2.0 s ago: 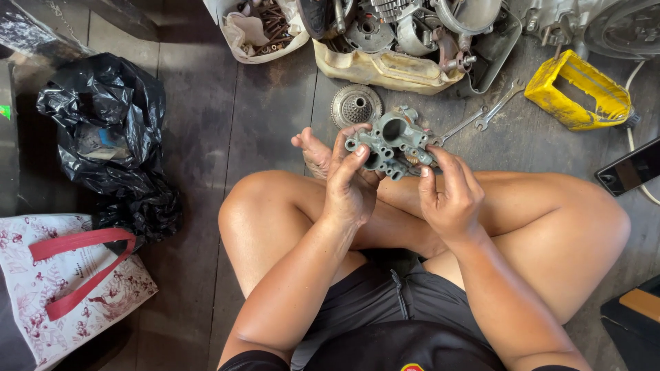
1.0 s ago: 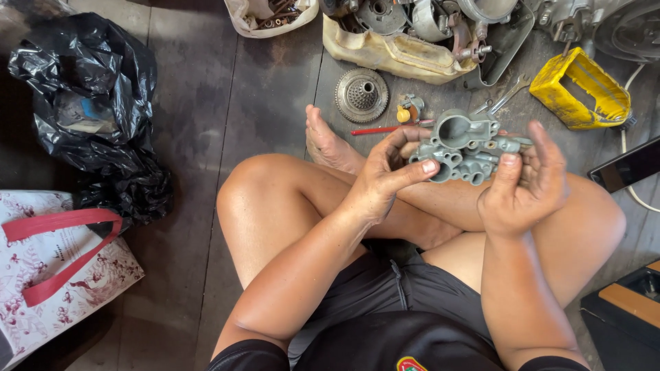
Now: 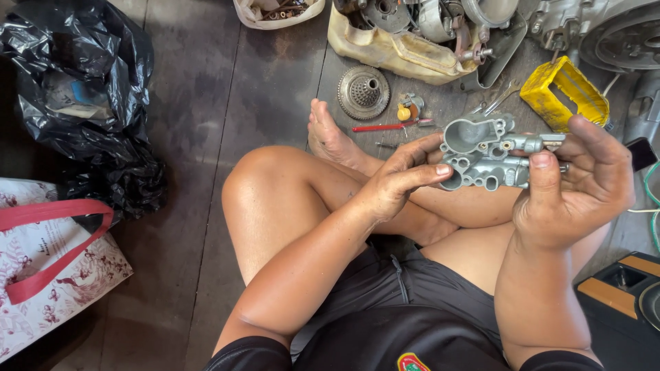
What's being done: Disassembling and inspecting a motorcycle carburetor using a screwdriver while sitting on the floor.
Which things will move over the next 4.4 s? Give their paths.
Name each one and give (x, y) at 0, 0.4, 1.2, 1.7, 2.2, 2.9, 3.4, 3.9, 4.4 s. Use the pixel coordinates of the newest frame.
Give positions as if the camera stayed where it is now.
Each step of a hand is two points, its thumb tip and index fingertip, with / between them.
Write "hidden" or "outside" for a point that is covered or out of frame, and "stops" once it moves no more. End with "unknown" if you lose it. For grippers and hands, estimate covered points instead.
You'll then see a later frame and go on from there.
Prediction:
dull grey carburetor body: (487, 154) (485, 147) (475, 149) (466, 163) (470, 164) (462, 157) stops
left hand: (443, 173)/(463, 140) (453, 180)/(456, 136) (450, 183)/(455, 135) (465, 188)/(469, 137) (471, 190)/(465, 153) (467, 178)/(459, 149) stops
right hand: (543, 153)/(582, 125) (542, 141)/(568, 109) (539, 150)/(540, 148) (526, 145)/(530, 150) (552, 128)/(551, 136) (530, 126)/(529, 133) (536, 123)/(535, 132) (539, 123)/(541, 131) (528, 125)/(530, 132)

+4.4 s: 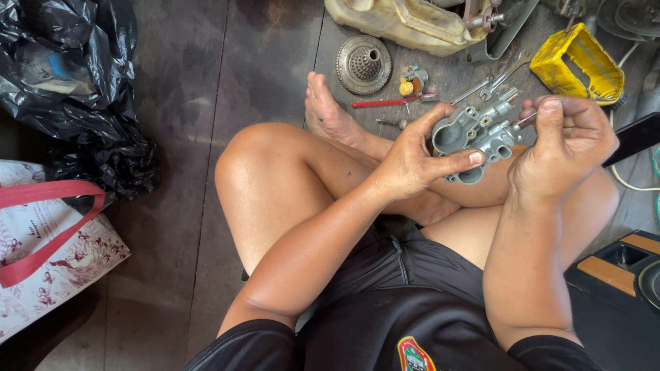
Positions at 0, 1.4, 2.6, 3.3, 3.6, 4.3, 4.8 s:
dull grey carburetor body: (473, 138) (477, 140) (463, 134) (461, 130) (456, 120) (458, 134) (459, 134)
left hand: (477, 162)/(471, 127) (477, 166)/(471, 127) (467, 158)/(462, 114) (466, 152)/(451, 115) (468, 140)/(449, 107) (468, 147)/(451, 113) (470, 150)/(453, 116)
right hand: (545, 100)/(547, 108) (540, 113)/(545, 117) (527, 119)/(527, 112) (516, 148)/(522, 128) (507, 160)/(503, 153) (495, 128)/(505, 119) (486, 124)/(482, 129)

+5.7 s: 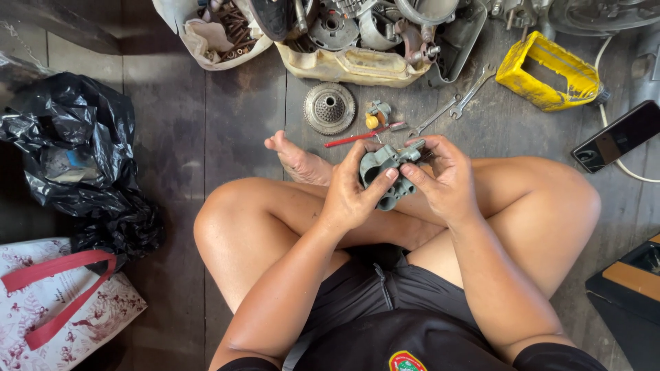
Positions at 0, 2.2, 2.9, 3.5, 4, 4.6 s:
dull grey carburetor body: (390, 173) (353, 134) (381, 120) (423, 133) stops
shiny silver carburetor: hidden hidden (527, 125) (406, 228) (384, 253) (387, 236)
long screw with spring: hidden hidden hidden (440, 248) (384, 307) (419, 250)
left hand: (396, 172)/(387, 152) (367, 143)/(336, 106) (382, 136)/(367, 113) (388, 224)/(404, 186) (338, 233)/(404, 209) (367, 240)/(388, 189)
right hand: (398, 171)/(406, 147) outside (584, 111)/(573, 123) (449, 251)/(452, 259) (373, 317)/(394, 301) (422, 249)/(440, 258)

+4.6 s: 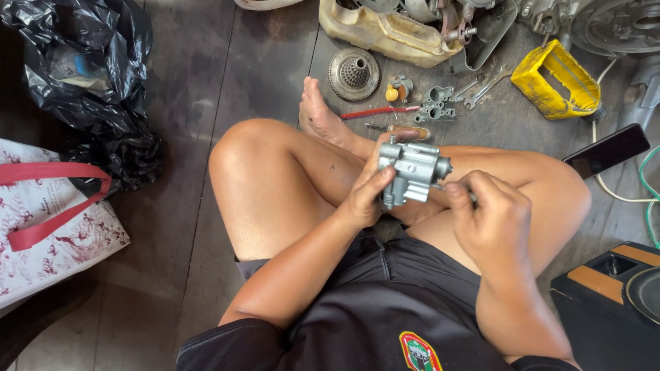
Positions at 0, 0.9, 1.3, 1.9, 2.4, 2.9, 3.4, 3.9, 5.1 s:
shiny silver carburetor: (409, 172) (421, 168) (421, 167) (379, 142) (353, 133) (358, 132) (360, 133) (370, 138) (370, 137)
long screw with spring: (440, 188) (461, 183) (452, 186) (494, 155) (471, 98) (464, 100) (463, 104) hidden hidden
left hand: (392, 169)/(415, 129) (429, 188)/(428, 136) (425, 187)/(421, 127) (366, 147)/(372, 126) (333, 128)/(348, 123) (339, 126)/(354, 127) (342, 129)/(361, 127) (357, 139)/(363, 129) (360, 137)/(362, 125)
right hand: (447, 183)/(458, 200) (458, 193)/(461, 170) (460, 185)/(455, 176) (503, 162)/(513, 149) (471, 99)/(472, 94) (465, 106)/(466, 100) (466, 115)/(467, 104) (461, 110)/(468, 109) (457, 104)/(466, 95)

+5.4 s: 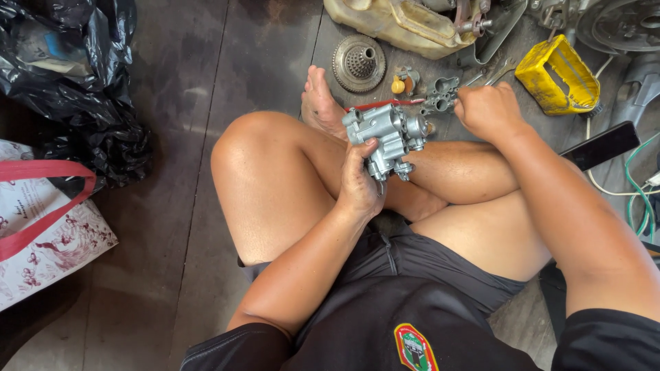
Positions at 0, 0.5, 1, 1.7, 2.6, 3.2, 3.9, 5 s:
shiny silver carburetor: (384, 137) (427, 164) (439, 187) (440, 206) (433, 204) stops
left hand: (373, 138)/(375, 120) (435, 183)/(428, 129) (448, 211)/(452, 156) (438, 228)/(449, 179) (424, 225)/(440, 177) (422, 225)/(438, 178) (428, 227)/(443, 180) (432, 233)/(455, 182)
right hand: (459, 101)/(469, 105) (468, 116)/(460, 114) (461, 182)/(463, 176) (477, 210)/(477, 209) (467, 211)/(465, 209) (462, 213)/(462, 204) (463, 210)/(466, 208) (468, 219)/(467, 206)

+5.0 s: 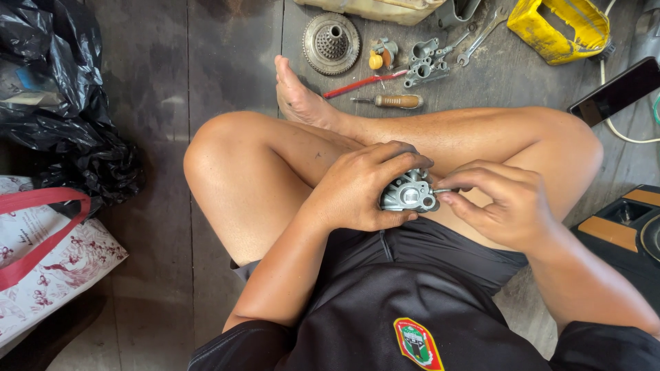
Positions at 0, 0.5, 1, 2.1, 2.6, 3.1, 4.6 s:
dull grey carburetor body: (426, 62) (426, 62) (426, 62) (426, 62) (426, 62) (426, 62) (388, 181)
shiny silver carburetor: (408, 192) (424, 187) (432, 177) hidden hidden hidden hidden
small adjusting screw: (444, 191) (477, 189) hidden hidden hidden hidden (442, 206)
left hand: (409, 216)/(424, 162) (412, 218)/(435, 176) (445, 208)/(457, 159) (418, 154)/(424, 86) (426, 137)/(412, 98) (409, 105)/(401, 42) (373, 164)/(377, 168)
right hand: (449, 198)/(444, 185) (486, 190)/(494, 182) (472, 180)/(439, 184) unknown

